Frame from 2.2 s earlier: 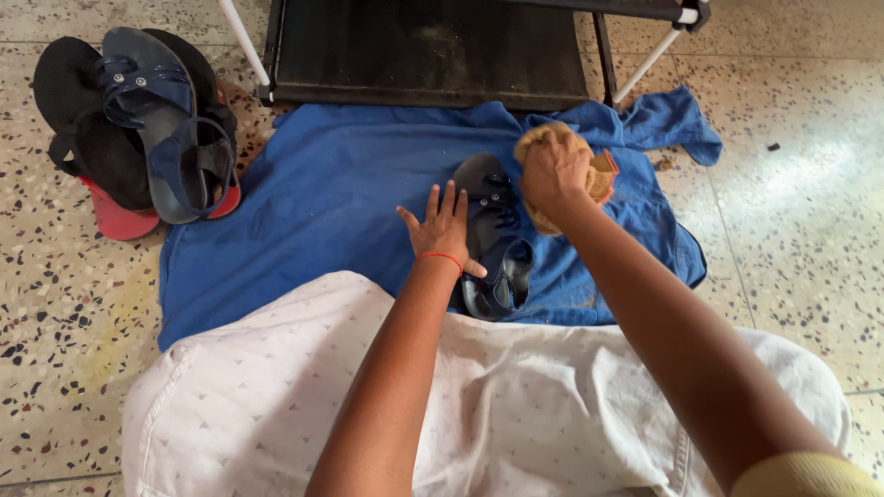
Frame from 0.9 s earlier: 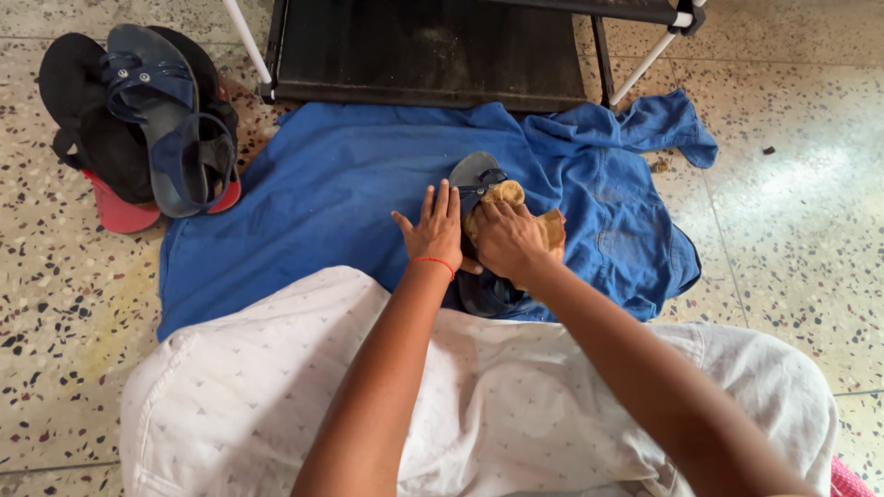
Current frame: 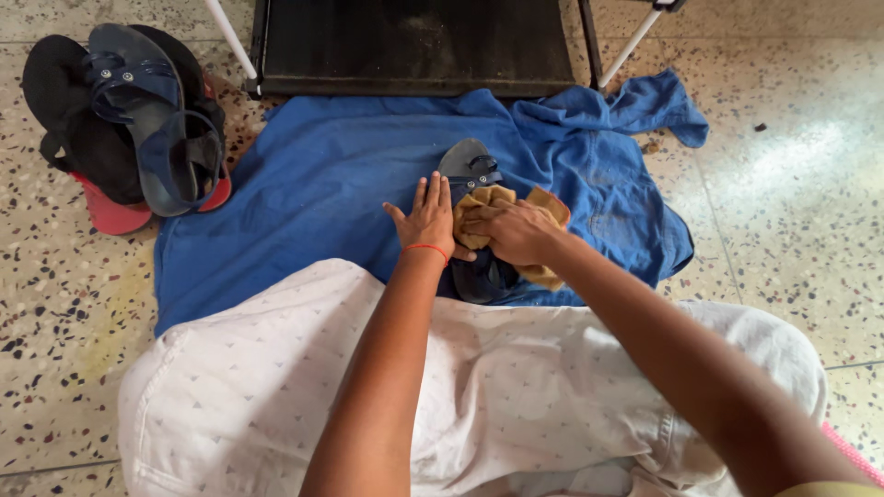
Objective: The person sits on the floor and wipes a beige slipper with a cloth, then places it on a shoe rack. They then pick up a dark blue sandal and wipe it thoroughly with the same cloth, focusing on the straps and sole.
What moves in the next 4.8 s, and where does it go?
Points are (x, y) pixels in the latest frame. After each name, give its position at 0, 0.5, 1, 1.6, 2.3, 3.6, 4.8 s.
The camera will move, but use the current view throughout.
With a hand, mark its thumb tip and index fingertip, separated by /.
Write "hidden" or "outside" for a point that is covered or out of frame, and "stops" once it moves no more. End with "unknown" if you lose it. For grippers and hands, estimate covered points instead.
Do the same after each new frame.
tan wiping cloth: (514, 228) (543, 243) (521, 207) (506, 229) (520, 235) (509, 235) (539, 253)
right hand: (500, 240)/(469, 223) (528, 224)/(510, 200) (495, 212)/(497, 181) (480, 251)/(475, 230) (490, 241)/(485, 225) (515, 264)/(471, 248) (513, 277)/(508, 276)

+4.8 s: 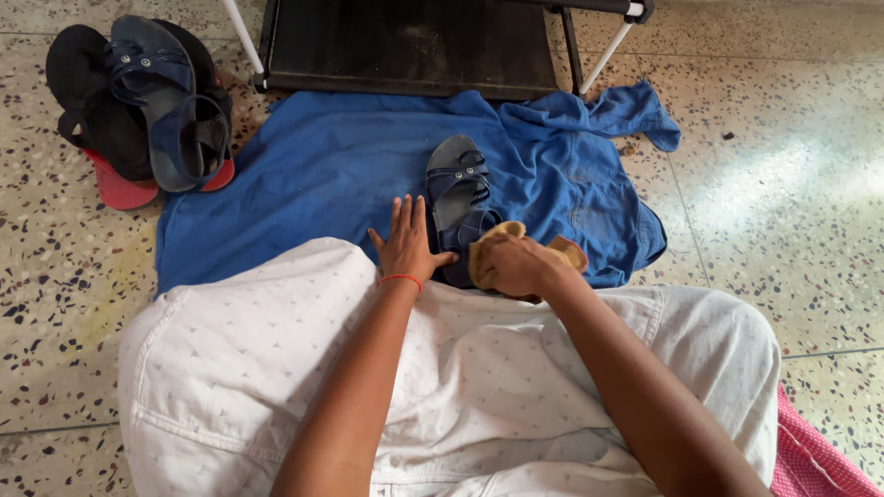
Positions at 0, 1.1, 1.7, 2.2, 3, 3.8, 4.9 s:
tan wiping cloth: (519, 255) (499, 253) (503, 248) (534, 249) (479, 274) (488, 245) (481, 247)
left hand: (457, 262)/(418, 199) (426, 232)/(429, 200) (456, 248)/(449, 213) (454, 247)/(447, 213) (433, 205)/(417, 193) (415, 215)/(397, 203) (426, 220)/(405, 203)
right hand: (496, 278)/(491, 278) (483, 235)/(477, 207) (484, 256)/(464, 238) (514, 247)/(513, 236) (461, 288)/(437, 273) (470, 265)/(453, 245) (471, 264)/(447, 247)

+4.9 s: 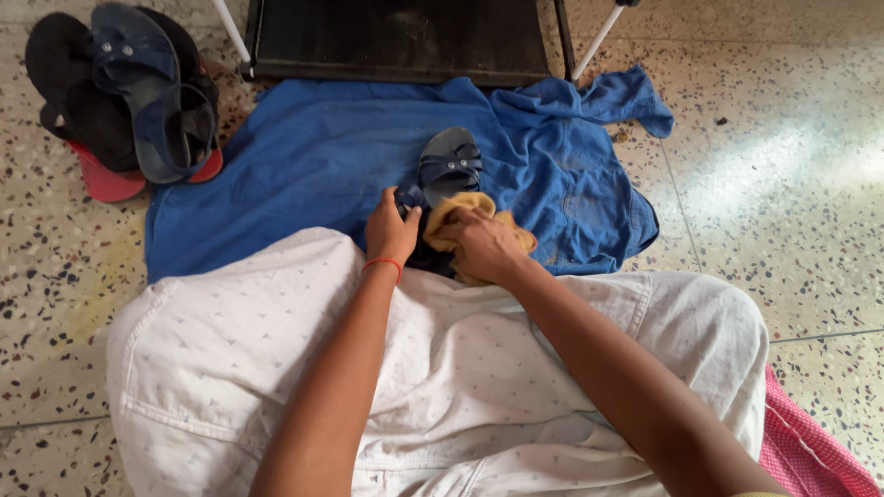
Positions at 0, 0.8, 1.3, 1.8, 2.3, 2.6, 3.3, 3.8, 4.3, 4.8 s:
tan wiping cloth: (472, 232) (494, 203) (501, 234) (460, 246) (442, 241) (448, 237) (492, 237) (489, 202) (489, 205) (466, 221)
left hand: (418, 207)/(397, 190) (409, 255)/(437, 181) (441, 249)/(428, 234) (426, 217)/(416, 202) (417, 209)/(403, 201) (418, 207)/(403, 197) (415, 210)/(409, 215) (409, 207)/(415, 226) (410, 208)/(417, 228) (427, 219)/(432, 213)
right hand: (463, 250)/(439, 233) (492, 228)/(491, 188) (496, 235)/(496, 194) (457, 252)/(446, 221) (441, 257)/(412, 234) (441, 267)/(420, 251) (476, 244)/(462, 215) (477, 236)/(462, 201) (475, 234)/(462, 203) (457, 229)/(458, 198)

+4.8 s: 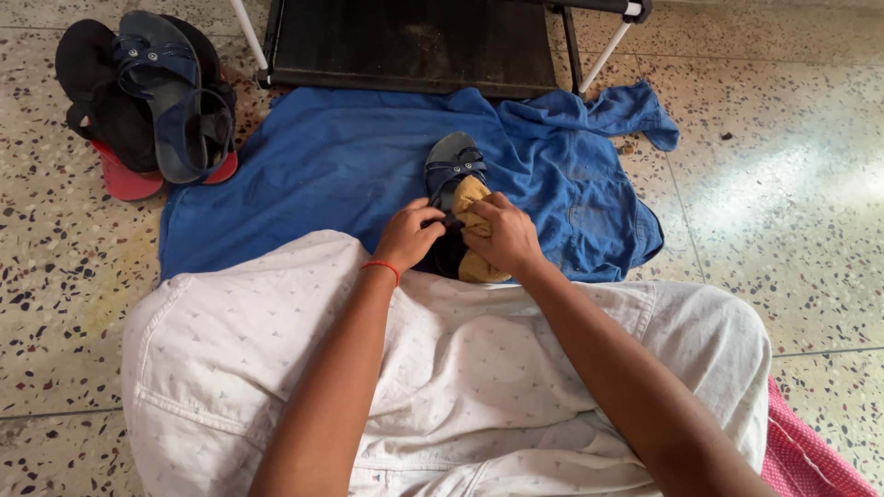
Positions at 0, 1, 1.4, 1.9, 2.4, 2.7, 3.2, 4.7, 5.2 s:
tan wiping cloth: (478, 229) (486, 205) (503, 231) (487, 224) (506, 220) (516, 246) (500, 234) (491, 241) (501, 231)
dark blue strappy sandal: (452, 204) (445, 222) stops
left hand: (440, 227)/(445, 221) (449, 214)/(444, 237) (451, 224)/(442, 242) (447, 221)/(447, 229) (449, 221)/(437, 206) (451, 233)/(442, 220) (468, 254)/(451, 220) (440, 232)/(438, 214) (438, 230)/(442, 224)
right hand: (469, 236)/(471, 207) (487, 226)/(484, 192) (481, 259)/(470, 212) (472, 257)/(454, 213) (506, 232)/(497, 191) (511, 240)/(499, 211) (490, 253)/(479, 217) (475, 264)/(448, 253) (502, 262)/(479, 253)

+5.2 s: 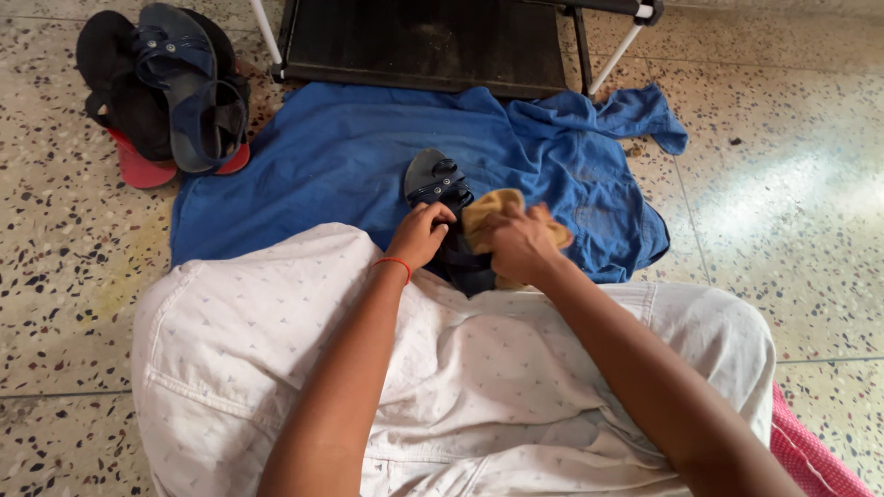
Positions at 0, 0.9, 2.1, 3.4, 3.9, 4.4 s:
tan wiping cloth: (508, 228) (515, 239) (487, 212) (456, 183) (453, 190) (495, 181)
left hand: (445, 225)/(450, 219) (456, 226)/(444, 232) (470, 257)/(450, 214) (439, 243)/(428, 208) stops
right hand: (508, 259)/(486, 249) (493, 228)/(501, 200) (494, 236)/(486, 215) (448, 213)/(435, 193) (452, 228)/(438, 205) (478, 184)/(482, 169)

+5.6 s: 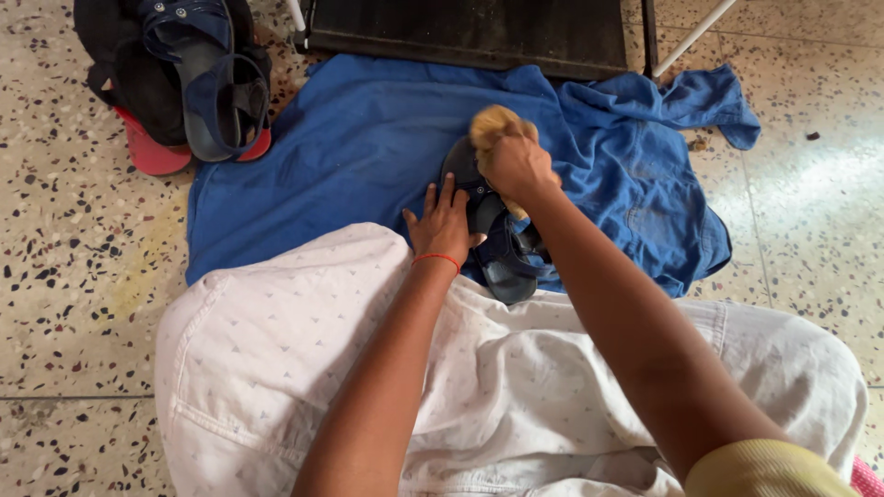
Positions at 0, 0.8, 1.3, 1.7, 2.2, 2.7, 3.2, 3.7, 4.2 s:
tan wiping cloth: (500, 149) (500, 173) (521, 176) (520, 170) (525, 199) (526, 212) (524, 211) (533, 210) (521, 222)
left hand: (479, 240)/(463, 196) (484, 242)/(446, 179) (481, 241)/(446, 179) (483, 243)/(448, 180) (482, 241)/(446, 181) (480, 241)/(449, 179) (484, 248)/(449, 181) (466, 231)/(449, 179) (462, 224)/(447, 178)
right hand: (486, 161)/(490, 147) (485, 209)/(481, 196) (497, 201)/(499, 185) (503, 194)/(483, 174) (525, 235)/(511, 220) (500, 241)/(476, 226) (499, 243)/(477, 220) (515, 238)/(495, 224) (511, 253)/(479, 249)

